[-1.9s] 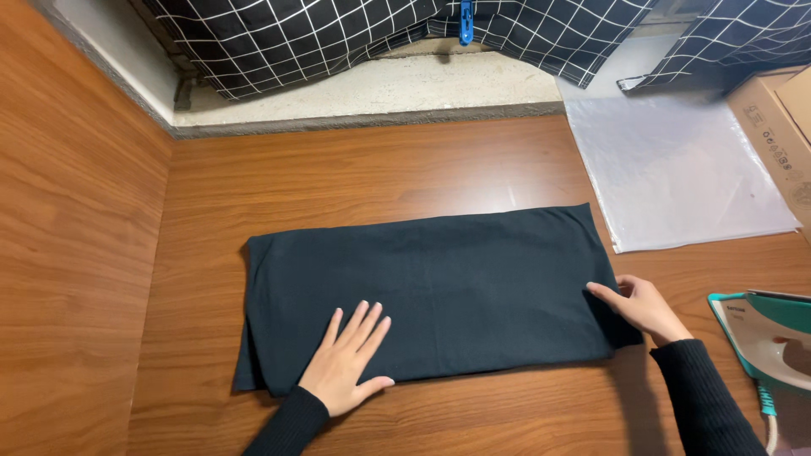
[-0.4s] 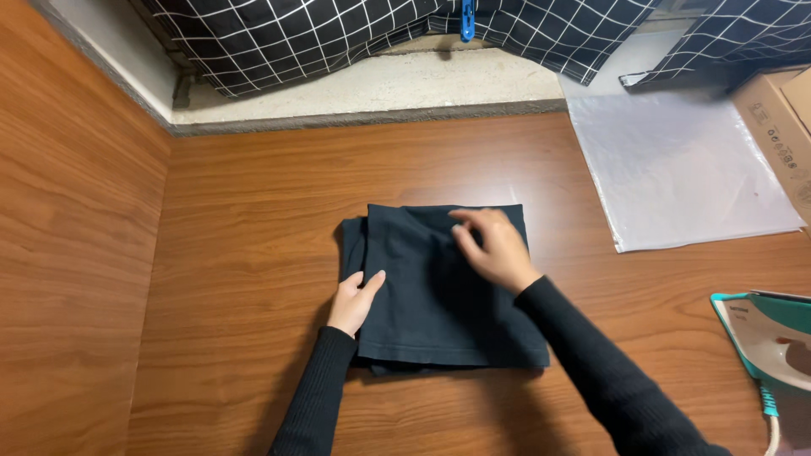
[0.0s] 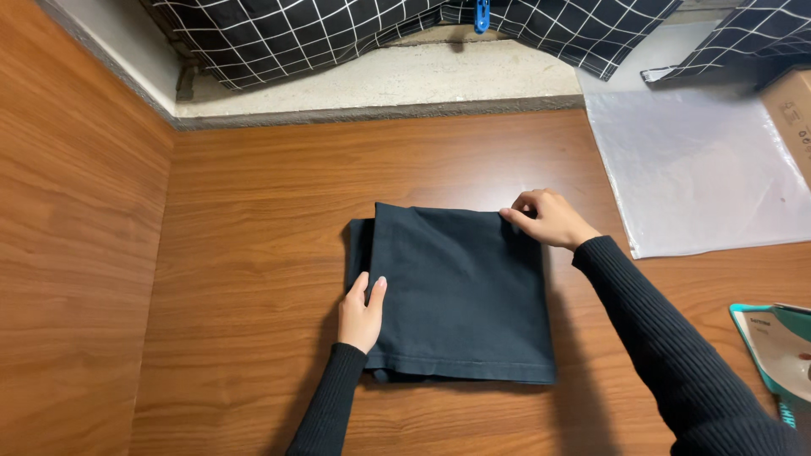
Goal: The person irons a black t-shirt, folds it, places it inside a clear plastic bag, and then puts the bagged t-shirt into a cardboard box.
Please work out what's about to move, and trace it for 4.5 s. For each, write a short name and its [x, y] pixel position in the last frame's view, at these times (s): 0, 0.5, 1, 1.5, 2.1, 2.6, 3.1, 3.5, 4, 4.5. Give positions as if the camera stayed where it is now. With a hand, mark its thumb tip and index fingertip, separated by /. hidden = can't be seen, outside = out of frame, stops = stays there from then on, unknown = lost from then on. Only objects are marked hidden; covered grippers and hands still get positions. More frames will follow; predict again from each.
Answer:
black t-shirt: [456, 296] [449, 298] [445, 302] [443, 301] [448, 299] [448, 299] [441, 300] [435, 291] [361, 253] [315, 242]
clear plastic zip bag: [699, 170] [699, 170] [699, 170] [699, 170] [699, 170] [699, 170] [699, 170] [711, 166] [718, 163] [706, 159]
left hand: [383, 275]/[366, 272] [364, 279]/[349, 276] [357, 298]/[354, 296] [353, 308]/[341, 332] [432, 267]/[428, 233] [390, 262]/[366, 231] [545, 344]/[525, 291] [546, 329]/[544, 281] [466, 285]/[460, 237] [416, 269]/[393, 223]
right hand: [502, 213]/[512, 217] [505, 218]/[519, 230] [492, 219]/[512, 221] [494, 211]/[512, 214] [438, 264]/[428, 234] [520, 241]/[526, 211] [617, 230]/[639, 202] [633, 224]/[635, 225] [634, 215]/[640, 176] [616, 132]/[612, 128]

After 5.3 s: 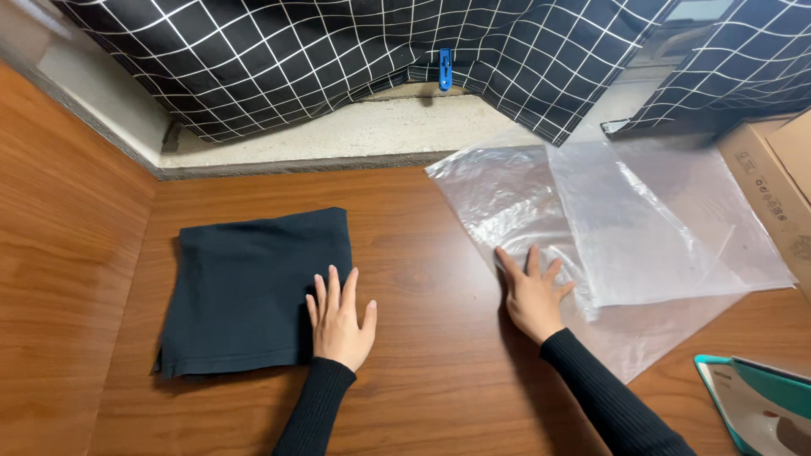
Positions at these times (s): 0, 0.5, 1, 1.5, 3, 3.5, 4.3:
clear plastic zip bag: [585, 241] [524, 246] [524, 244] [496, 253] [498, 262] [499, 264] [496, 252]
left hand: [371, 304]/[355, 270] [407, 311]/[401, 280] [465, 364]/[435, 327] [480, 421]/[483, 399] [377, 341]/[377, 352] [378, 340]/[380, 352] [368, 315]/[368, 324]
right hand: [513, 280]/[500, 251] [524, 334]/[497, 317] [480, 311]/[495, 274] [472, 305]/[495, 273] [407, 373]/[395, 380] [383, 346]/[378, 367] [500, 363]/[496, 368]

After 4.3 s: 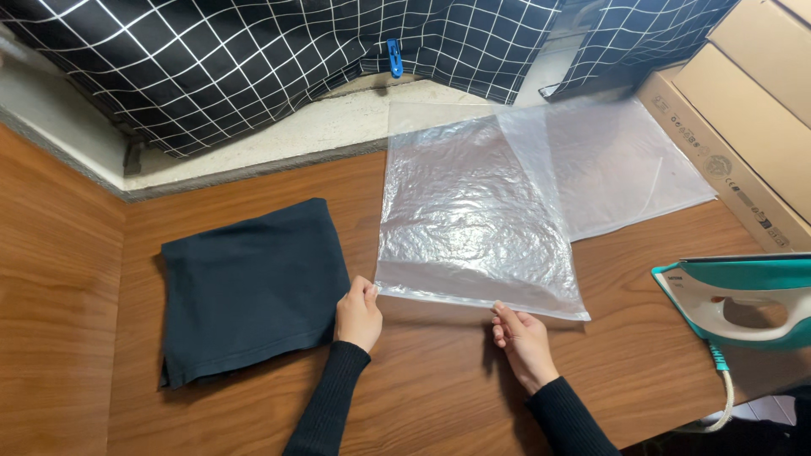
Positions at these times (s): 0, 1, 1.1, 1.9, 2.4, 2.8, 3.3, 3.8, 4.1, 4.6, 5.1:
black t-shirt: [251, 291] [251, 291] [257, 291] [294, 339] [342, 347] [383, 345] [414, 342] [410, 329] [417, 324] [416, 317] [427, 328]
clear plastic zip bag: [474, 210] [466, 205] [464, 205] [490, 200] [491, 200] [492, 205] [496, 206] [495, 199] [492, 199] [488, 201] [497, 204]
left hand: [369, 289]/[370, 298] [316, 256]/[319, 264] [304, 263]/[299, 255] [339, 330]/[319, 298] [390, 347]/[375, 311] [437, 351]/[429, 314] [358, 275]/[336, 264] [377, 251]/[367, 251] [390, 235]/[383, 230] [378, 235]/[375, 252] [332, 327]/[345, 328]
right hand: [497, 304]/[493, 311] [578, 281]/[570, 306] [546, 278]/[542, 288] [422, 276]/[420, 248] [433, 264]/[425, 255] [434, 269]/[430, 260] [433, 273]/[422, 257] [398, 242]/[402, 236] [399, 239]/[406, 240] [392, 251]/[399, 248] [413, 263]/[402, 250]

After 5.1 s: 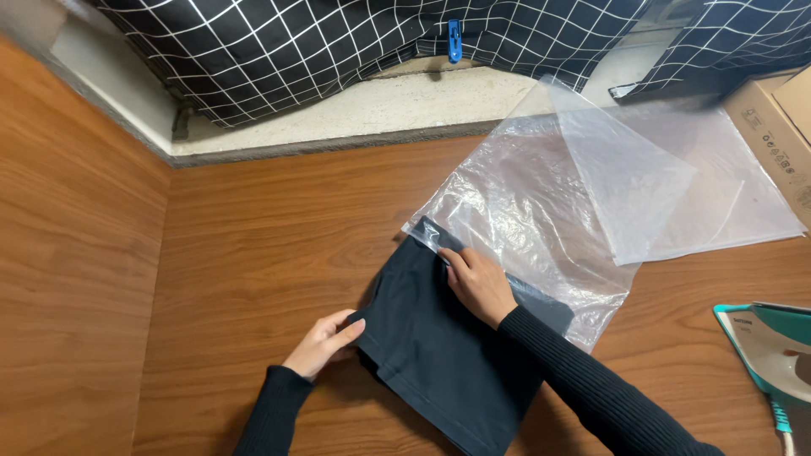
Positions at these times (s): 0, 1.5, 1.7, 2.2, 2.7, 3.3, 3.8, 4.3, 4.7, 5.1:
black t-shirt: [459, 336] [470, 308] [474, 309] [470, 303] [478, 300] [481, 289] [501, 305] [505, 297] [519, 285] [527, 288]
clear plastic zip bag: [551, 213] [546, 200] [542, 204] [547, 223] [567, 221] [575, 221] [585, 251] [586, 250] [577, 235] [564, 228]
left hand: [363, 323]/[375, 325] [444, 336]/[437, 316] [442, 339]/[436, 319] [437, 330]/[441, 317] [455, 338]/[462, 325] [482, 352]/[464, 325] [458, 335]/[453, 324] [452, 284]/[451, 279] [466, 271]/[459, 257] [489, 275]/[469, 257]
right hand: [452, 266]/[443, 251] [552, 317]/[564, 309] [561, 326]/[566, 325] [533, 352]/[542, 349] [539, 347]/[547, 348] [539, 344]/[557, 356] [523, 334]/[539, 329] [458, 231]/[448, 214] [451, 225]/[444, 220] [447, 235]/[449, 234]

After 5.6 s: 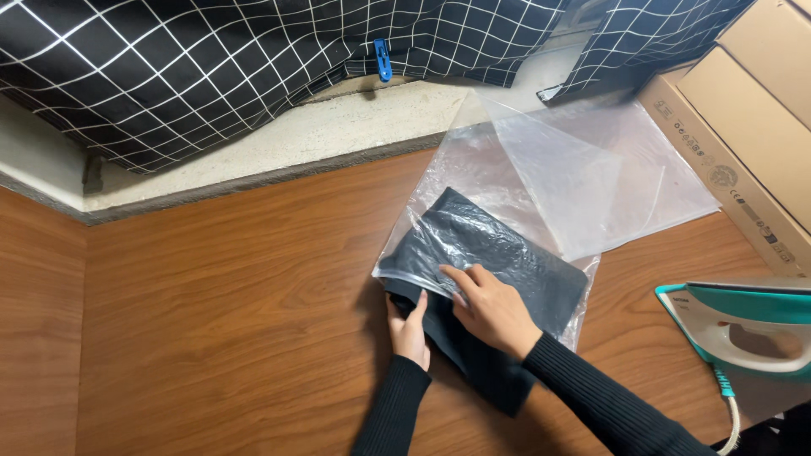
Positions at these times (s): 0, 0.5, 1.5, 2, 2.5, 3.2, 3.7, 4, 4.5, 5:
black t-shirt: [482, 294] [474, 300] [473, 277] [489, 257] [494, 241] [522, 194] [523, 188] stops
left hand: [428, 282]/[395, 274] [440, 337]/[447, 335] [440, 319]/[441, 321] [462, 302]/[450, 307] [502, 280]/[487, 290] [518, 229]/[511, 236] [520, 212]/[503, 227] [481, 193]/[468, 211] [454, 190]/[448, 201] [516, 237]/[518, 207]
right hand: [456, 299]/[445, 269] [529, 365]/[540, 365] [463, 329]/[442, 304] [471, 337]/[453, 303] [472, 336]/[451, 298] [542, 206]/[528, 197] [549, 179]/[546, 162] [546, 183]/[543, 168] [547, 189]/[543, 176] [543, 204]/[540, 182]

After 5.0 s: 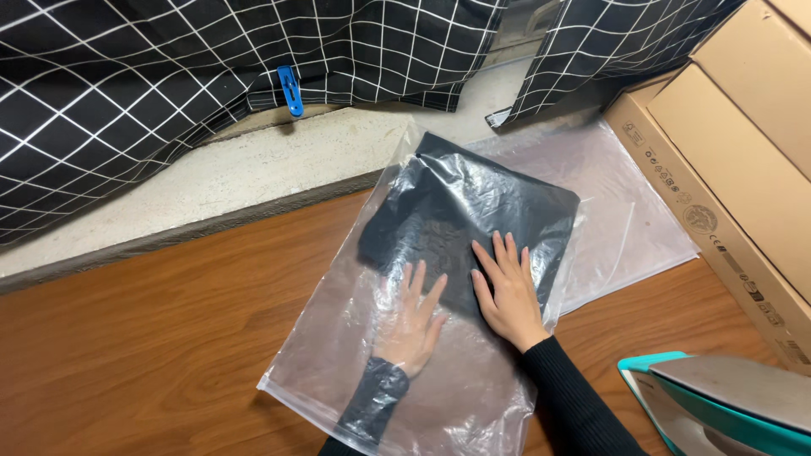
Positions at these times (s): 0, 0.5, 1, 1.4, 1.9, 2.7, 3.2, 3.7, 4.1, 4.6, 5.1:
black t-shirt: [469, 231] [469, 231] [469, 231] [469, 231] [450, 231] [318, 225] [306, 239] stops
clear plastic zip bag: [424, 299] [424, 299] [424, 299] [434, 307] [414, 306] [342, 297] [336, 306] [331, 307] [334, 303] stops
left hand: [443, 314]/[443, 277] [380, 393]/[389, 344] [249, 439]/[260, 443] [308, 287]/[308, 270] [303, 264]/[305, 270] [220, 376]/[226, 375] outside [457, 444]/[464, 433] [488, 422]/[477, 417] [424, 439]/[420, 431] outside
right hand: [473, 273]/[471, 245] [486, 357]/[491, 318] [516, 397]/[506, 380] [552, 362]/[556, 351] [505, 337]/[506, 357] [420, 273]/[425, 284] [485, 412]/[479, 409] [488, 414]/[491, 434] [486, 411]/[486, 419] [493, 407]/[492, 412] [494, 403]/[494, 408]

